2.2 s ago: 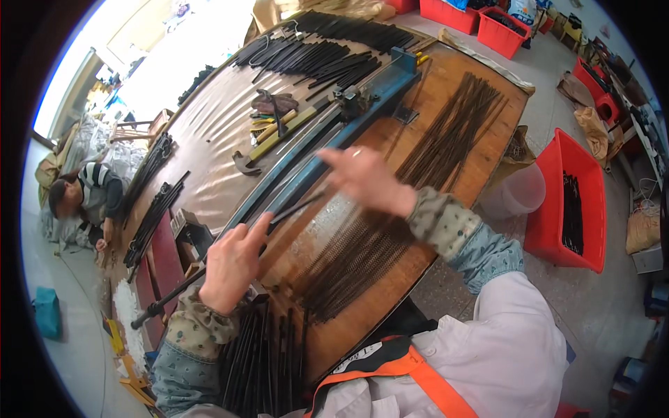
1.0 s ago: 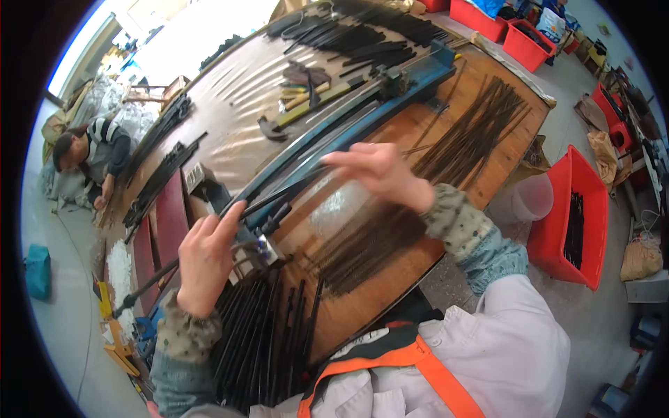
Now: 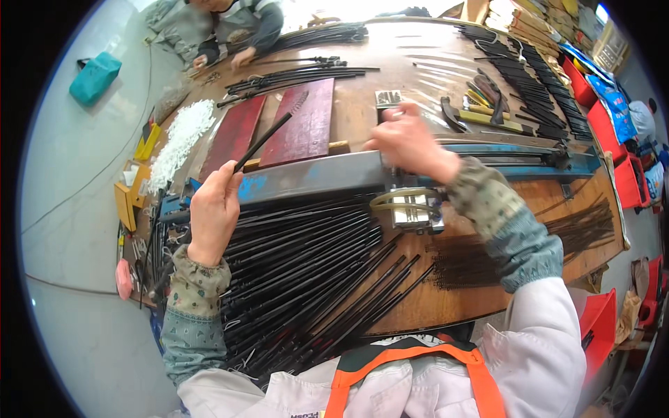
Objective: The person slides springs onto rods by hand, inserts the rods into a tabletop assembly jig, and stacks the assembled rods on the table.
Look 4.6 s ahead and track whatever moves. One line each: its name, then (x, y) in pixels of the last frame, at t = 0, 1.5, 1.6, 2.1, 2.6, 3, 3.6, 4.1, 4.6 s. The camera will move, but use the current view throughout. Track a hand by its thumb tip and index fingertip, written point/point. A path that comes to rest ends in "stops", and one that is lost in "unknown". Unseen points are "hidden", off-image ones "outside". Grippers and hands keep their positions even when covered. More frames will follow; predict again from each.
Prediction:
black rod with end fitting: (217, 186) (326, 159) (332, 158) (303, 142) hidden hidden hidden hidden hidden
black rod with end fitting: hidden hidden hidden hidden (322, 313) (330, 316) (333, 259) (413, 146) (380, 162)
long coil spring: hidden hidden hidden hidden hidden hidden (530, 207) (517, 178) (491, 195)
left hand: (237, 176)/(233, 163) (360, 153)/(353, 154) (361, 156)/(352, 156) (323, 143)/(324, 139) (359, 267)/(357, 260) (393, 269)/(391, 263) (424, 246)/(427, 234) (434, 157)/(454, 146) (410, 174)/(434, 159)
right hand: (373, 146)/(382, 147) (481, 199)/(479, 179) (469, 198)/(468, 180) (464, 240)/(463, 227) (442, 238)/(442, 232) (446, 223)/(446, 226) (459, 236)/(454, 211) (506, 162)/(516, 142) (458, 168)/(470, 135)

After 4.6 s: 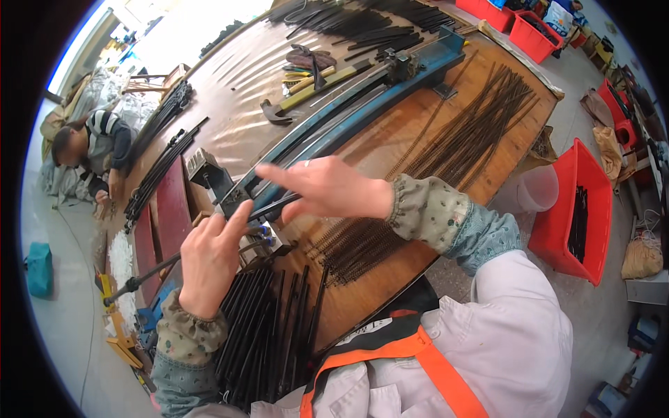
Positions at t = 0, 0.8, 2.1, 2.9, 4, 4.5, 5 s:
black rod with end fitting: (204, 246) (129, 294) (189, 248) (202, 231) hidden hidden hidden
black rod with end fitting: hidden hidden hidden hidden (281, 349) (285, 348) (267, 335)
long coil spring: (340, 185) (191, 107) (323, 121) hidden hidden hidden hidden
black jig lever: (281, 209) (281, 209) (281, 209) (292, 198) hidden hidden (292, 199)
left hand: (239, 230)/(249, 204) (132, 284)/(124, 277) (221, 214)/(214, 220) (219, 213)/(215, 220) (290, 300)/(285, 301) (294, 307)/(287, 293) (287, 309)/(281, 287)
right hand: (290, 184)/(274, 150) (211, 200)/(211, 195) (360, 87)/(363, 84) (319, 189)/(304, 180) (320, 250)/(317, 246) (315, 258)/(316, 253) (311, 264)/(302, 256)

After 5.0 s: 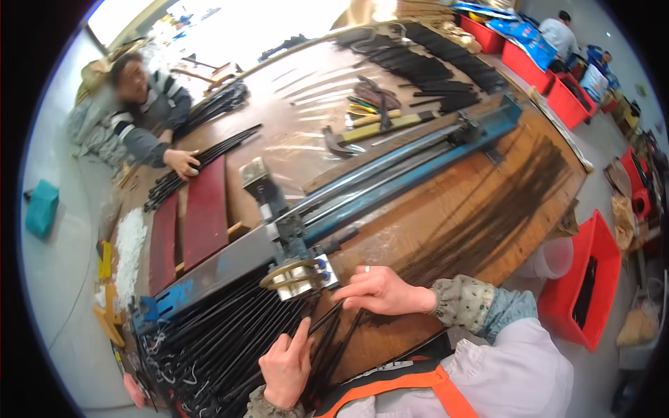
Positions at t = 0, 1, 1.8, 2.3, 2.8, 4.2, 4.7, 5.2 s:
black rod with end fitting: (282, 364) (207, 295) (137, 294) (152, 317) (215, 251) (225, 247) hidden hidden
black rod with end fitting: hidden hidden hidden hidden hidden hidden (278, 372) (298, 384)
long coil spring: (429, 246) (410, 215) (239, 108) (200, 162) (395, 149) hidden hidden hidden
black jig lever: (344, 237) (344, 237) (344, 237) (344, 237) (344, 237) (332, 235) (323, 239) (323, 239)
left hand: (308, 341)/(307, 319) (257, 279)/(268, 248) (151, 280)/(143, 268) (163, 306)/(154, 294) (255, 234)/(248, 228) (246, 230)/(240, 237) (297, 335)/(290, 333) (334, 334)/(329, 330)
right hand: (344, 302)/(336, 293) (360, 217)/(341, 196) (316, 194)/(311, 189) (248, 236)/(256, 229) (421, 135)/(421, 133) (355, 235)/(349, 231) (360, 269)/(359, 263) (364, 271)/(357, 269)

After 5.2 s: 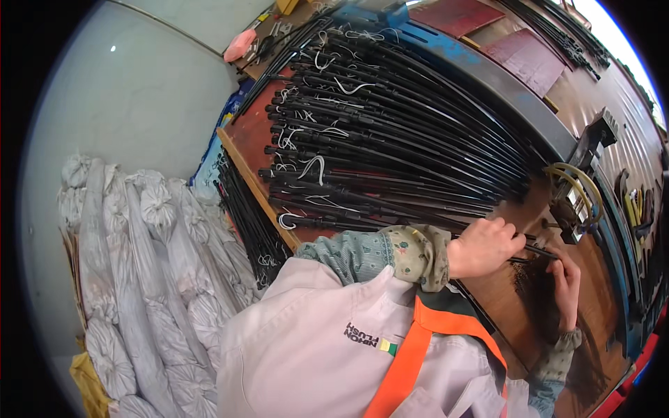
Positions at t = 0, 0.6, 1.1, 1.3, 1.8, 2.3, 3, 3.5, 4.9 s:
black rod with end fitting: (423, 219) (506, 226) (622, 223) (619, 245) (613, 222) (607, 190) (523, 11) (458, 18) (538, 95)
long coil spring: hidden (579, 324) (603, 331) (602, 360) (600, 347) (611, 318) hidden (606, 64) hidden
left hand: (505, 250)/(507, 243) (533, 254)/(539, 247) (608, 249)/(625, 264) (607, 269)/(622, 282) (603, 247)/(621, 258) (603, 209)/(621, 232) (543, 27)/(548, 17) (480, 31)/(487, 20) (567, 127)/(559, 120)
right hand: (554, 261)/(549, 251) (551, 281)/(565, 264) (611, 320)/(625, 317) (614, 345)/(622, 348) (612, 358)/(618, 360) (607, 295)/(621, 284) (616, 166)/(611, 159) (567, 118)/(567, 121) (605, 260)/(616, 248)

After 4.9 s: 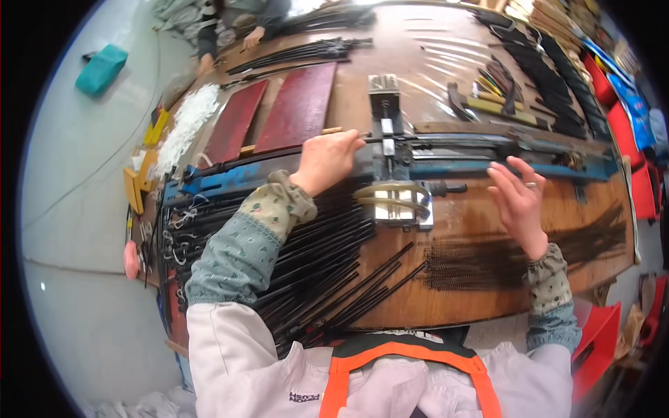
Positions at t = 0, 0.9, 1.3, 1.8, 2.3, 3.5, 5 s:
black rod with end fitting: (319, 148) (283, 133) hidden hidden hidden hidden hidden
black rod with end fitting: hidden hidden (333, 308) (342, 302) (334, 268) (336, 136) (208, 165)
long coil spring: hidden hidden hidden hidden (538, 244) (539, 190) (345, 39)
left hand: (362, 143)/(352, 144) (310, 136)/(310, 133) (380, 277)/(371, 277) (400, 279)/(403, 263) (422, 267)/(420, 257) (426, 155)/(449, 136) (224, 157)/(221, 140)
right hand: (496, 188)/(495, 171) (454, 237)/(453, 231) (438, 226)/(452, 232) (460, 237)/(448, 227) (462, 260)/(452, 243) (522, 181)/(523, 156) (362, 122)/(365, 123)

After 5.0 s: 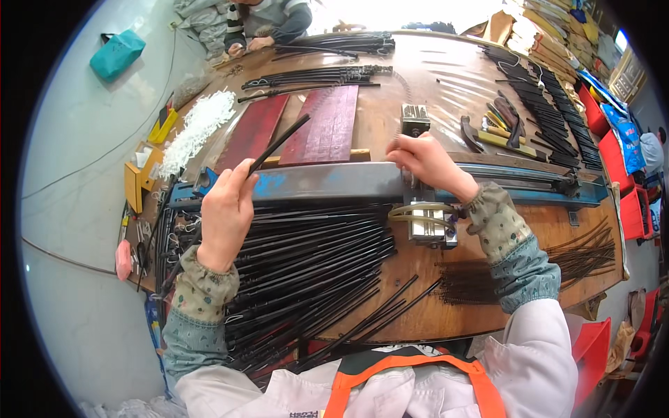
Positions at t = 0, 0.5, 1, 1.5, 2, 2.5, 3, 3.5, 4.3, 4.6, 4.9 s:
black rod with end fitting: (235, 183) (326, 161) (331, 168) (352, 165) (326, 141) hidden hidden hidden hidden hidden hidden
black rod with end fitting: hidden hidden hidden hidden hidden (334, 338) (351, 321) (386, 300) (464, 183) (393, 166) (363, 160)
long coil spring: (382, 71) (505, 165) (497, 172) hidden hidden hidden hidden hidden hidden hidden hidden
long coil spring: hidden hidden hidden hidden hidden hidden (546, 247) (546, 259) (557, 232) (546, 218) (536, 212)
left hand: (254, 177)/(252, 159) (373, 166)/(376, 156) (390, 170)/(380, 168) (389, 165)/(380, 166) (369, 144)/(368, 140) (392, 296)/(386, 297) (422, 297)/(420, 285) (446, 279)/(446, 268) (482, 200)/(508, 183) (450, 193)/(468, 179) (420, 186)/(443, 172)
right hand: (390, 155)/(392, 156) (537, 169)/(538, 168) (535, 175)/(537, 175) (485, 219)/(485, 201) (451, 274)/(457, 251) (456, 239)/(467, 240) (466, 265)/(464, 264) (490, 263)/(487, 251) (535, 214)/(544, 193) (518, 211)/(530, 191) (509, 209)/(509, 187)

